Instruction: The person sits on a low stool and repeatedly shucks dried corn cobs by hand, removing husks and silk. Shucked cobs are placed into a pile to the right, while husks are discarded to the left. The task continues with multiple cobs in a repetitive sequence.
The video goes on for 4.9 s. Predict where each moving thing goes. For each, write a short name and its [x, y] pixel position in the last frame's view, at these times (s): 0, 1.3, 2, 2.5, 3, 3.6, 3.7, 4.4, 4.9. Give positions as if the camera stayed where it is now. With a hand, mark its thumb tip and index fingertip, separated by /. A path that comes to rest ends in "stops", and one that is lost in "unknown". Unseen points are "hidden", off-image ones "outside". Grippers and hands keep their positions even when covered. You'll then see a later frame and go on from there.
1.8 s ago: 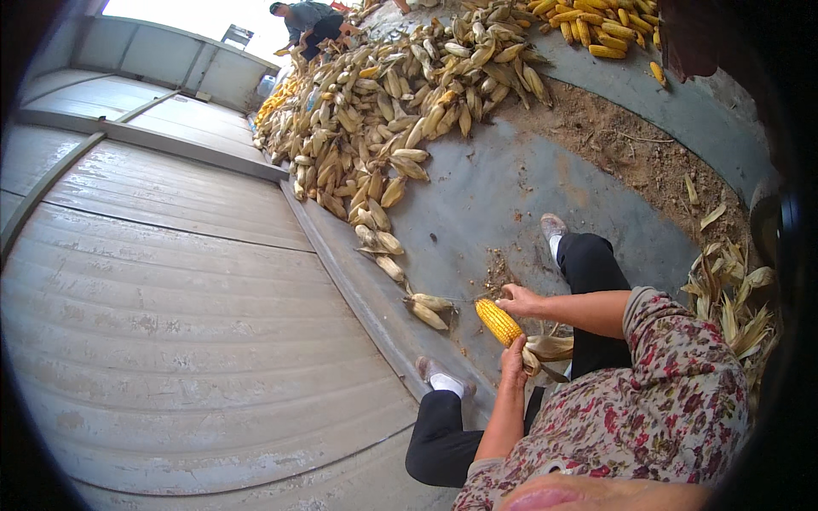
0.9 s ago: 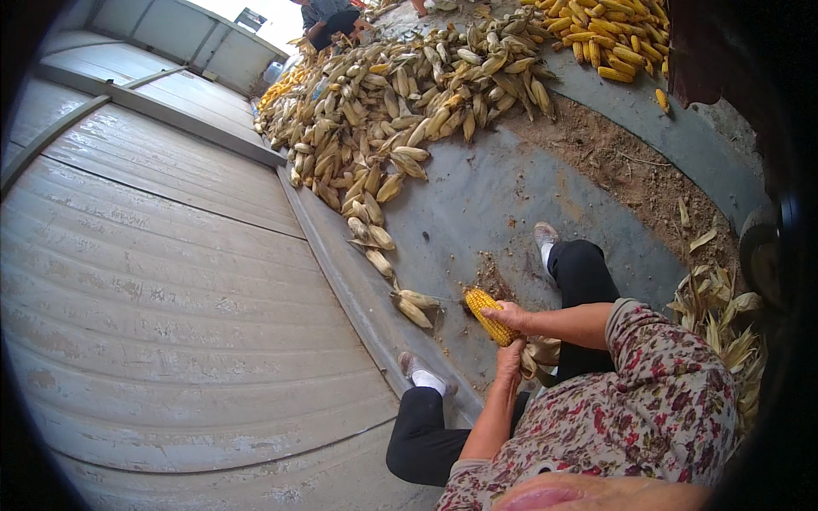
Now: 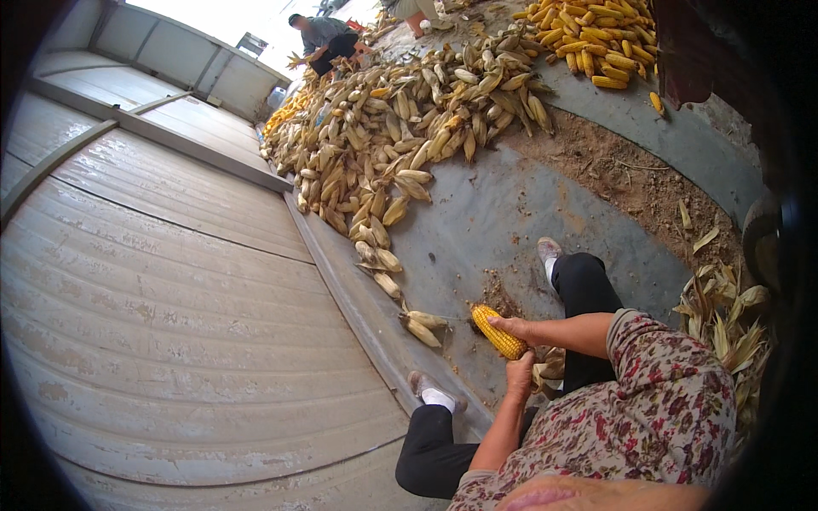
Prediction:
bunch of dried corn husks: [547, 370] [536, 369] [519, 371] stops
left hand: [539, 352]/[534, 350] [523, 353]/[519, 357] [493, 353]/[494, 357] [495, 357]/[496, 362] stops
right hand: [490, 320]/[490, 338] [498, 311]/[503, 326] [492, 321]/[499, 335] [496, 324]/[506, 337] stops

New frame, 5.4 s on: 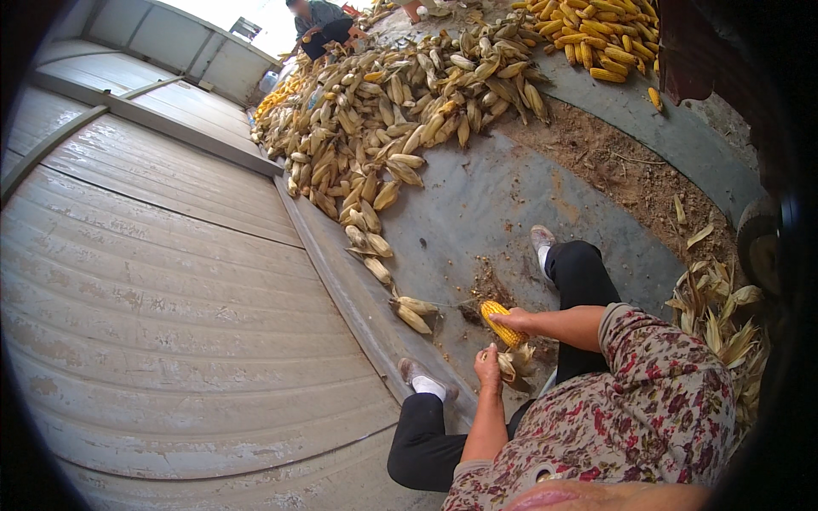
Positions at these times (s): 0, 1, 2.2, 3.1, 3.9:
bunch of dried corn husks: [516, 364] [516, 373] [515, 357] [687, 274] hidden
left hand: [492, 345]/[492, 348] [490, 352]/[493, 358] [473, 338]/[481, 339] [471, 344]/[477, 345] [480, 346]/[484, 347]
right hand: [490, 318]/[501, 328] [488, 320]/[499, 334] [478, 344]/[472, 322] [686, 249]/[688, 230] [523, 286]/[520, 277]

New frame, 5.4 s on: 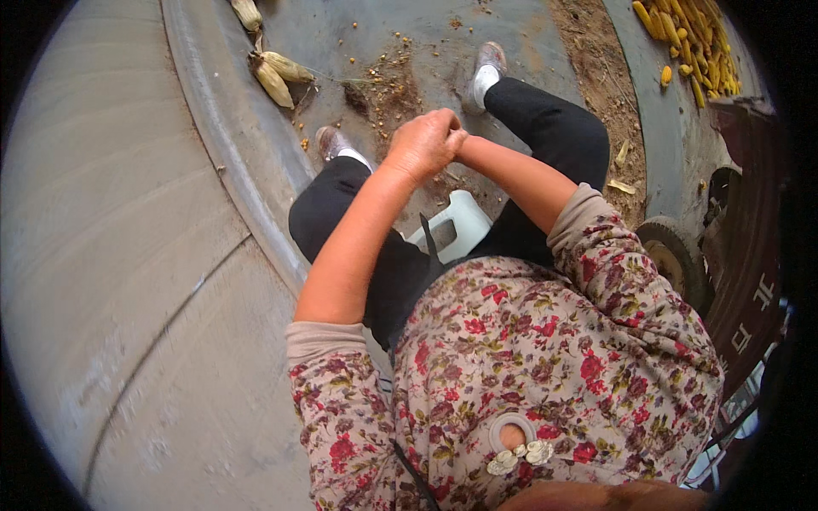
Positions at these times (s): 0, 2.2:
dark clump of corn silk: [355, 97] [411, 121]
left hand: [463, 134]/[452, 126] [448, 150]/[445, 118]
right hand: [420, 150]/[411, 138] [407, 130]/[411, 123]

